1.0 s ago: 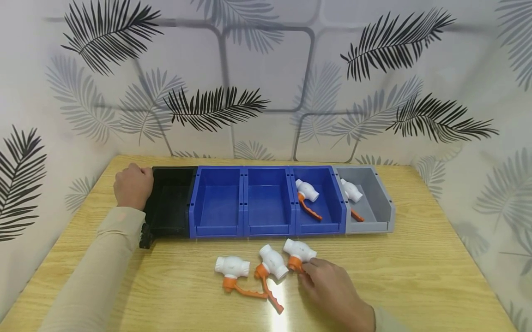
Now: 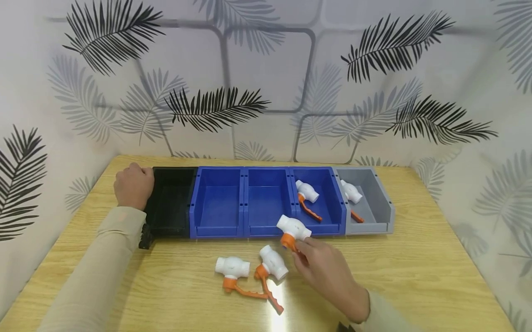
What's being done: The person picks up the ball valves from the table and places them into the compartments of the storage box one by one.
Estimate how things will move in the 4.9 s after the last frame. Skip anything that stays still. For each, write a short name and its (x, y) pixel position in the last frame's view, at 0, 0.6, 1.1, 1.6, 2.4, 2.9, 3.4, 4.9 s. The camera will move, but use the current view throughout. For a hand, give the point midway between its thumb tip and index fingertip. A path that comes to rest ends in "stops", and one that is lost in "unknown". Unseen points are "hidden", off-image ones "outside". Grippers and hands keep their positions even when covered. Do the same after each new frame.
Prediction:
white ball valve with orange handle: (292, 232) (275, 208) (266, 196) (260, 190) (260, 190) (260, 191) stops
right hand: (295, 247) (279, 227) (269, 213) (263, 206) (262, 203) (263, 204) (262, 205) (366, 171)

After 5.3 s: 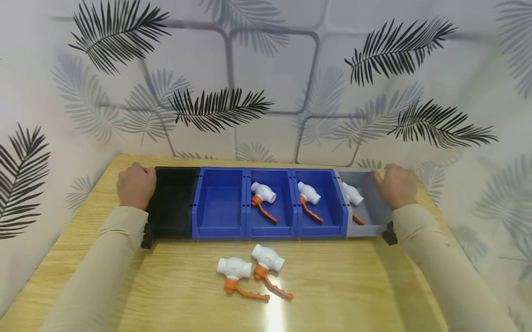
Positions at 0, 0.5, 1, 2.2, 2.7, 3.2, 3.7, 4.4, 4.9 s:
left hand: (155, 173) (155, 174) (155, 174) (182, 177) (253, 261) (272, 285) (283, 285) (282, 282) (284, 276)

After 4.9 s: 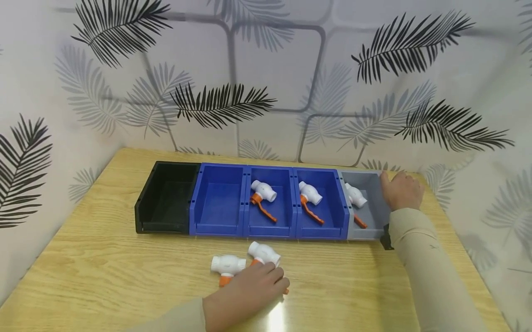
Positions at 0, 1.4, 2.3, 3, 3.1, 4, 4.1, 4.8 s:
white ball valve with orange handle: (262, 258) (230, 203) (216, 188) stops
left hand: (281, 277) (240, 225) (231, 209) (231, 207) (231, 207) (232, 207) (232, 208) (237, 202)

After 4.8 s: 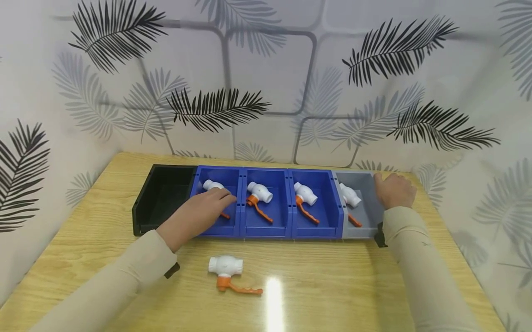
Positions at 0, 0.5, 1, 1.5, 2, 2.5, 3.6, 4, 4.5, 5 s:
white ball valve with orange handle: (225, 271) (225, 271) (225, 271) (225, 269) (225, 269) (227, 264) (207, 214) (180, 187) (162, 177) (165, 181)
left hand: (233, 203) (258, 254) (256, 284) (255, 286) (254, 286) (250, 285) (220, 242) (196, 216) (178, 202) (178, 202)

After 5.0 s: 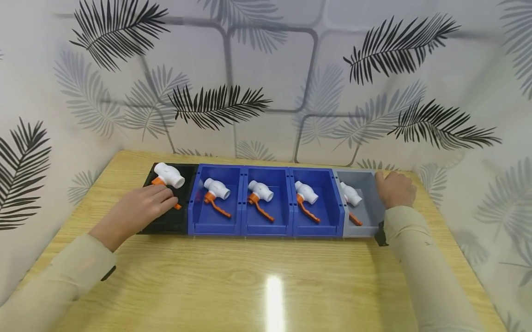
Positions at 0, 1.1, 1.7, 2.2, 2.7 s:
white ball valve with orange handle: (166, 178) (169, 185) (171, 189) (170, 189) hidden

